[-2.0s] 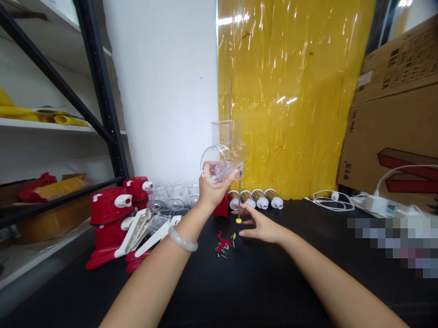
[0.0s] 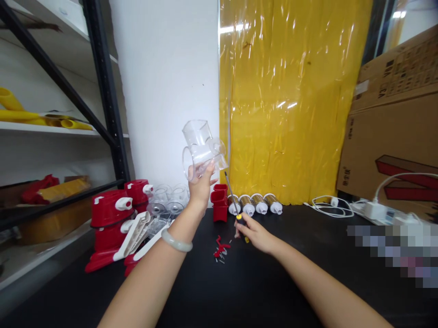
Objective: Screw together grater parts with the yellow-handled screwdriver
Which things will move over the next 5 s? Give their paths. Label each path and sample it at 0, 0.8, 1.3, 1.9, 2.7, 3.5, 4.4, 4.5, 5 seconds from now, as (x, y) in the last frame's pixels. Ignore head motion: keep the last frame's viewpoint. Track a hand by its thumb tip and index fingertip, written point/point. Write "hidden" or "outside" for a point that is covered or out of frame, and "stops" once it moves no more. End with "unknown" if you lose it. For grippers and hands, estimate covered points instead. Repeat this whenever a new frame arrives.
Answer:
clear plastic grater housing: (203, 154) (221, 192) (223, 194) (225, 194) (194, 185) (181, 181) (188, 177) stops
yellow and black screwdriver: (237, 211) (250, 202) (251, 204) (253, 204) (244, 202) (235, 221) (233, 226) stops
left hand: (213, 162)/(206, 165) (227, 204)/(220, 203) (228, 207)/(219, 204) (227, 207)/(223, 202) (197, 192)/(195, 196) (188, 189)/(188, 193) (198, 194)/(193, 191) stops
right hand: (236, 224)/(237, 227) (237, 207)/(235, 198) (239, 208)/(235, 200) (240, 210)/(239, 202) (239, 213)/(241, 222) (235, 233)/(243, 235) (233, 237)/(237, 247) stops

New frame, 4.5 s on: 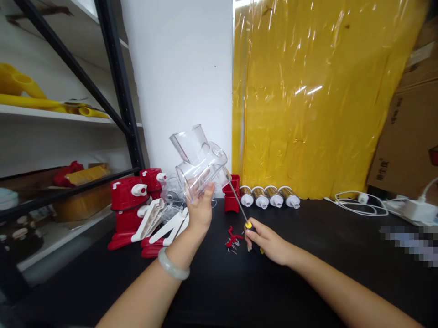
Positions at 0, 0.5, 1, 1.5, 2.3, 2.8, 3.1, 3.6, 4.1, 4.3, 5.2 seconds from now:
clear plastic grater housing: (200, 165) (201, 162) (201, 162) (213, 157) (234, 148) (239, 146) (239, 147) (242, 147) stops
yellow and black screwdriver: (246, 219) (245, 219) (245, 219) (247, 218) (254, 210) (255, 208) stops
left hand: (211, 182)/(205, 180) (211, 181)/(204, 180) (213, 181)/(205, 179) (222, 174)/(216, 169) (243, 162)/(230, 160) (251, 162)/(235, 160) (250, 161)/(235, 160) (253, 163)/(238, 159) (253, 162)/(236, 159) (254, 164)/(236, 160) (254, 166)/(239, 161)
right hand: (245, 229)/(250, 240) (243, 229)/(249, 239) (243, 230)/(248, 241) (246, 228)/(247, 242) (250, 218)/(250, 226) (247, 217)/(254, 223) (249, 216)/(253, 224) (251, 217)/(250, 223) (248, 218)/(253, 223) (246, 219)/(253, 223) (250, 226)/(256, 199)

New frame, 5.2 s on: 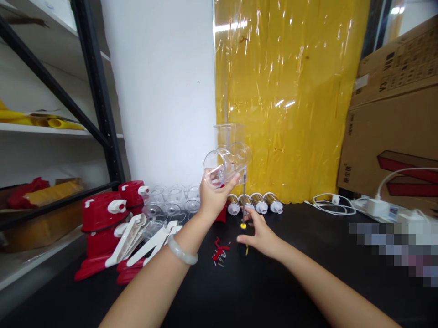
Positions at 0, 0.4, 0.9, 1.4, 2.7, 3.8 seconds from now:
clear plastic grater housing: (227, 159) (227, 159) (227, 159) (227, 159) (226, 158) (211, 191)
yellow and black screwdriver: (244, 220) (243, 220) (243, 220) (246, 222) (249, 222) (264, 227)
left hand: (237, 177)/(224, 172) (237, 176)/(223, 172) (236, 176)/(224, 172) (237, 175)/(224, 172) (235, 175)/(222, 172) (212, 202)/(210, 206)
right hand: (237, 237)/(242, 209) (238, 236)/(242, 206) (241, 232)/(240, 207) (237, 237)/(241, 210) (241, 240)/(238, 212) (276, 231)/(271, 231)

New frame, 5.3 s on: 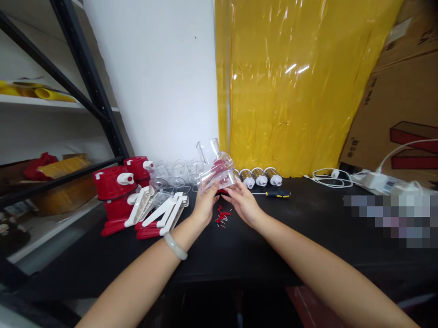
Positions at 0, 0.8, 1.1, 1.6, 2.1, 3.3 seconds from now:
clear plastic grater housing: (216, 169) (221, 171) (222, 172) (221, 171) (225, 172) (220, 182)
left hand: (218, 180)/(215, 175) (227, 185)/(222, 177) (225, 184)/(221, 180) (229, 186)/(221, 179) (234, 196)/(223, 182) (227, 191)/(217, 179)
right hand: (228, 189)/(229, 180) (225, 192)/(239, 174) (226, 193)/(239, 172) (229, 190)/(241, 171) (235, 187)/(245, 170) (237, 185)/(238, 174)

